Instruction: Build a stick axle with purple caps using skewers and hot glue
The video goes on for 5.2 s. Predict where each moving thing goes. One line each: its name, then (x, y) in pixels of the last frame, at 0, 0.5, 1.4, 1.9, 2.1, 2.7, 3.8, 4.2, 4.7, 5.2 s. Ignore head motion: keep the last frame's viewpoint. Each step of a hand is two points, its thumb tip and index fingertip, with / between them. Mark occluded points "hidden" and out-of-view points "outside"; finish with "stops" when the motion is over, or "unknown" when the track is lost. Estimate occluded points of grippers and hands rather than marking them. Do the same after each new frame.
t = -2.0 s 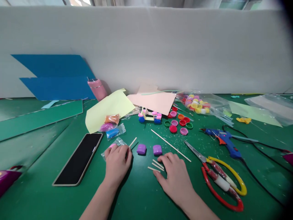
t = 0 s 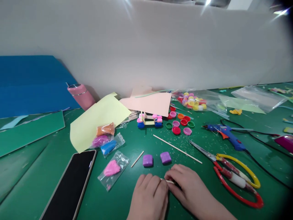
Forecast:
short wooden stick: (168, 182) (165, 180) (166, 176) (166, 178) (166, 177) (160, 163) (161, 177) stops
short wooden stick: (163, 182) (163, 181) (164, 179) (165, 179) (165, 179) (158, 163) (158, 178) stops
left hand: (163, 187)/(166, 188) (156, 187)/(162, 185) (154, 182)/(158, 183) (156, 187)/(160, 192) (158, 187)/(161, 189) (161, 167)/(164, 164) (157, 168)/(158, 177) (158, 168)/(159, 177) (159, 169)/(159, 177) (160, 170)/(156, 179)
right hand: (165, 181)/(165, 185) (163, 180)/(163, 183) (168, 176)/(168, 181) (175, 182)/(169, 183) (173, 181)/(169, 184) (158, 176)/(159, 172) (154, 200)/(150, 163) (155, 201)/(151, 164) (155, 197)/(151, 162) (154, 205)/(150, 160)

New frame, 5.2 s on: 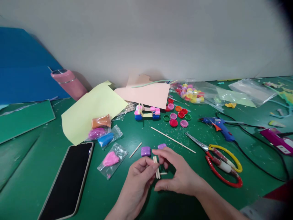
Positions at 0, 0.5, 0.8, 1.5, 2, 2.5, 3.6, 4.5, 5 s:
short wooden stick: (158, 167) (157, 168) (158, 167) (156, 168) (157, 169) (157, 169) (155, 166) (152, 163) (149, 157)
short wooden stick: (156, 167) (156, 168) (156, 167) (154, 168) (155, 169) (155, 169) (153, 166) (150, 163) (147, 158)
red and yellow scissors: (215, 158) (215, 158) (215, 158) (215, 158) (215, 158) (215, 158) (215, 158) (215, 157) (207, 158)
left hand: (158, 163)/(154, 170) (158, 164)/(154, 171) (157, 162)/(156, 169) (157, 163)/(153, 170) (158, 164)/(152, 172) (158, 164)/(152, 172) (155, 161)/(151, 168) (151, 156)/(149, 166) (146, 151)/(147, 157)
right hand: (152, 192)/(148, 153) (153, 186)/(148, 157) (153, 186)/(150, 156) (153, 189)/(148, 153) (153, 186)/(149, 158) (154, 190)/(149, 151) (164, 170)/(162, 174) (220, 165)/(218, 152) (206, 167)/(204, 154)

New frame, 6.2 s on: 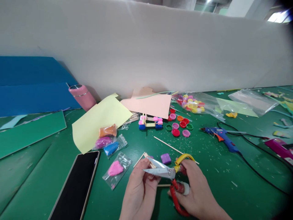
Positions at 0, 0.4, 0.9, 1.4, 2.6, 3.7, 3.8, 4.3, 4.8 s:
short wooden stick: (150, 161) (151, 162) (152, 161) (152, 162) (152, 166) hidden hidden (172, 173) (166, 174)
short wooden stick: (149, 162) (150, 162) (150, 163) (150, 162) (150, 169) hidden hidden (158, 169) (153, 165)
red and yellow scissors: (176, 177) (176, 178) (177, 176) (178, 177) (202, 170) (206, 180) stops
left hand: (147, 159)/(147, 162) (148, 158)/(148, 163) (149, 156)/(148, 166) (150, 158)/(148, 166) (151, 162)/(148, 170) (167, 185)/(165, 191) (167, 180)/(167, 185) (160, 171)/(162, 174) (153, 166)/(156, 166)
right hand: (170, 186)/(177, 173) (169, 184)/(178, 178) (172, 182)/(180, 178) (169, 184)/(179, 180) (194, 173)/(199, 166) (161, 176)/(163, 182) (162, 172)/(163, 178) (167, 161)/(168, 163) (167, 169)/(165, 166)

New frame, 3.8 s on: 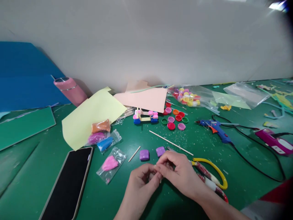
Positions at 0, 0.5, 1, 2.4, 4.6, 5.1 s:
short wooden stick: hidden (165, 166) (160, 166) stops
short wooden stick: hidden (152, 162) (147, 159) (163, 175) (152, 165) (153, 165)
left hand: (161, 173)/(160, 177) (153, 164)/(156, 167) (147, 160)/(150, 159) (163, 173)/(162, 182) (152, 165)/(150, 169) (152, 165)/(150, 170)
right hand: (155, 166)/(157, 171) (161, 154)/(162, 156) (161, 162)/(159, 159) (156, 164)/(160, 170) unknown

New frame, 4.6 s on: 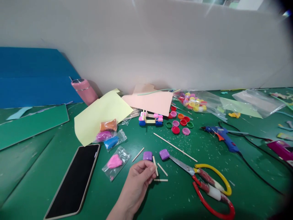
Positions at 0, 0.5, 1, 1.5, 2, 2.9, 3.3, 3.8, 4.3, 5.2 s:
blue hot glue gun: (221, 134) (220, 134) (227, 130) (187, 151) (188, 168) (189, 172) (190, 171) stops

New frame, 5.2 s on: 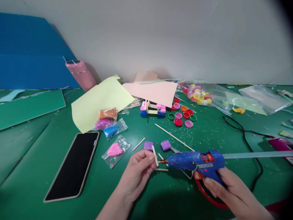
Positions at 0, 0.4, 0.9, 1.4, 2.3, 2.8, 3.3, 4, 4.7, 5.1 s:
blue hot glue gun: (199, 163) (197, 160) (197, 159) (195, 157) (194, 151) (194, 150) (196, 155) (197, 159) (197, 160) (198, 162)
right hand: (203, 180)/(197, 179) (202, 175)/(197, 176) (200, 173)/(195, 174) (199, 171)/(202, 180) (199, 165)/(199, 173) (198, 164)/(199, 171) (200, 168)/(201, 177) (202, 173)/(205, 181) (201, 174)/(209, 185) (203, 176)/(205, 183)

